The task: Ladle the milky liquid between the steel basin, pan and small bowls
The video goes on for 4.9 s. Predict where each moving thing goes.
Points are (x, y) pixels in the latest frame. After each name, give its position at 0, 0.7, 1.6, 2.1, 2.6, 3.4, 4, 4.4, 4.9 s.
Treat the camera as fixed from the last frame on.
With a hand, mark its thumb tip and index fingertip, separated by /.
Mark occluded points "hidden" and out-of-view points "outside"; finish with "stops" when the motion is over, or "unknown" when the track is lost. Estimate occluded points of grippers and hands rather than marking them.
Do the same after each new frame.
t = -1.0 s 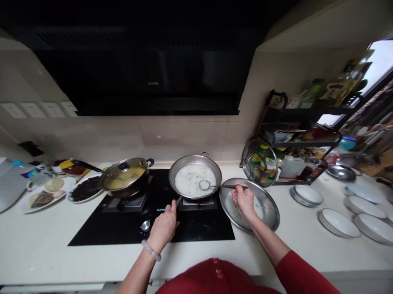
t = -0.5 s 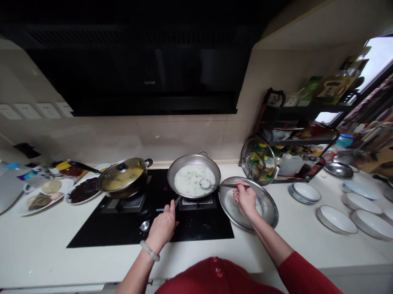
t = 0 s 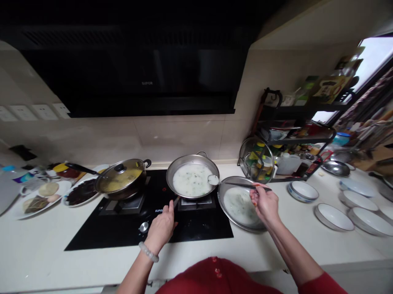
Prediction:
steel ladle with red-trimmed handle: (232, 184) (261, 201) (215, 186) (220, 185) (225, 183) (270, 204) (248, 190) (216, 185) (219, 186)
right hand: (255, 185)/(255, 184) (272, 223)/(266, 216) (226, 186)/(224, 184) (235, 182)/(235, 182) (243, 183)/(243, 182) (284, 225)/(277, 216) (273, 197)/(271, 196) (226, 187)/(223, 185) (233, 182)/(233, 183)

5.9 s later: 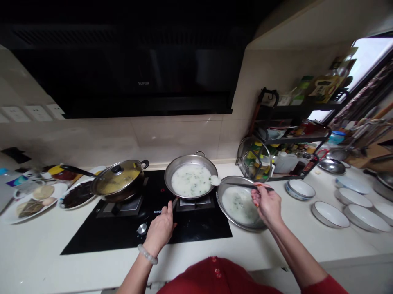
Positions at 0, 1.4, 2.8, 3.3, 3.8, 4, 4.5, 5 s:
steel ladle with red-trimmed handle: (235, 184) (215, 190) (182, 185) (189, 187) (213, 195) (225, 202) (237, 212) (202, 181)
left hand: (172, 221)/(171, 202) (193, 213)/(192, 199) (176, 189)/(179, 188) (181, 196)/(184, 192) (203, 203)/(206, 199) (217, 209)/(220, 209) (225, 226)/(227, 227) (200, 194)/(199, 193)
right hand: (257, 184)/(257, 184) (230, 192)/(230, 192) (262, 256)/(261, 248) (276, 250)/(271, 242) (268, 239)/(266, 236) (257, 229)/(260, 232) (253, 227)/(259, 231) (253, 226)/(258, 230)

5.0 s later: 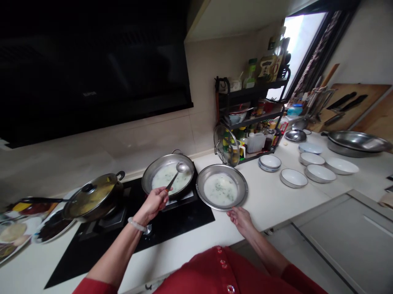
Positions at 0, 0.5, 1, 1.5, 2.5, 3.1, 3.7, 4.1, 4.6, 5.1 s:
steel ladle with red-trimmed handle: (173, 179) (161, 186) (165, 186) (166, 183) (199, 186) (162, 185) (164, 186) (166, 187) (185, 183) (180, 181)
left hand: (172, 191)/(173, 190) (160, 194)/(160, 196) (158, 195)/(159, 193) (157, 192)/(160, 189) (196, 200)/(195, 202) (163, 194)/(161, 194) unknown

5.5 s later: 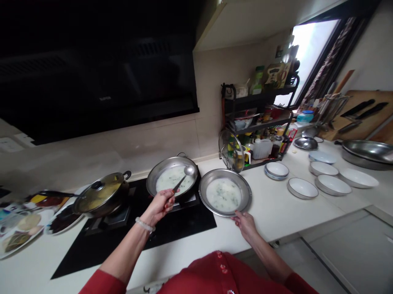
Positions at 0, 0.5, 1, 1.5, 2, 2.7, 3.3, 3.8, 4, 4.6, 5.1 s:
steel ladle with red-trimmed handle: (181, 181) (174, 187) (173, 187) (171, 187) (182, 183) (204, 194) (168, 190) (170, 189) (170, 189) (172, 187) (200, 197)
left hand: (177, 193)/(178, 192) (174, 194)/(173, 193) (167, 194)/(169, 190) (165, 195)/(167, 190) (174, 192)/(177, 189) (200, 206)/(201, 209) (167, 198)/(166, 200) (163, 197)/(164, 194) (162, 197)/(164, 193) (164, 196)/(166, 193) (196, 205)/(197, 207)

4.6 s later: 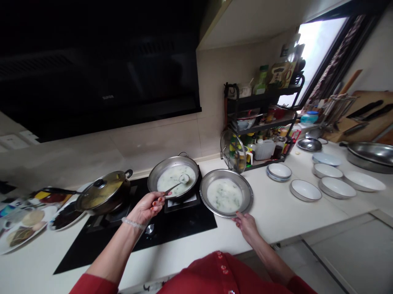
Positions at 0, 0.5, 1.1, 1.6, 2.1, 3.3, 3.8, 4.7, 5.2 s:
steel ladle with red-trimmed handle: (173, 187) (201, 197) (189, 185) (167, 187) (171, 186) (205, 198) (176, 182) (169, 188) (171, 187)
left hand: (165, 196)/(167, 192) (196, 206)/(197, 207) (184, 196)/(187, 197) (169, 193)/(168, 194) (164, 194)/(167, 190) (199, 213)/(201, 216) (175, 193)/(177, 192) (164, 195)/(166, 190) (165, 195)/(168, 191)

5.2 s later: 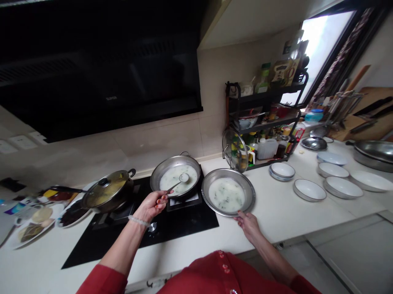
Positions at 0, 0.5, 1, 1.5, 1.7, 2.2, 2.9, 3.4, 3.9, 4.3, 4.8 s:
steel ladle with red-trimmed handle: (173, 186) (202, 195) (202, 193) (167, 187) (172, 190) (171, 189) (183, 186) (208, 198) (187, 184) (162, 182) (169, 184)
left hand: (168, 194)/(170, 190) (197, 203)/(199, 205) (198, 203)/(200, 206) (168, 194)/(167, 196) (170, 196)/(170, 196) (165, 196)/(166, 192) (175, 195)/(178, 193) (205, 216)/(204, 218) (185, 194)/(187, 194) (165, 189)/(165, 190) (165, 191)/(168, 188)

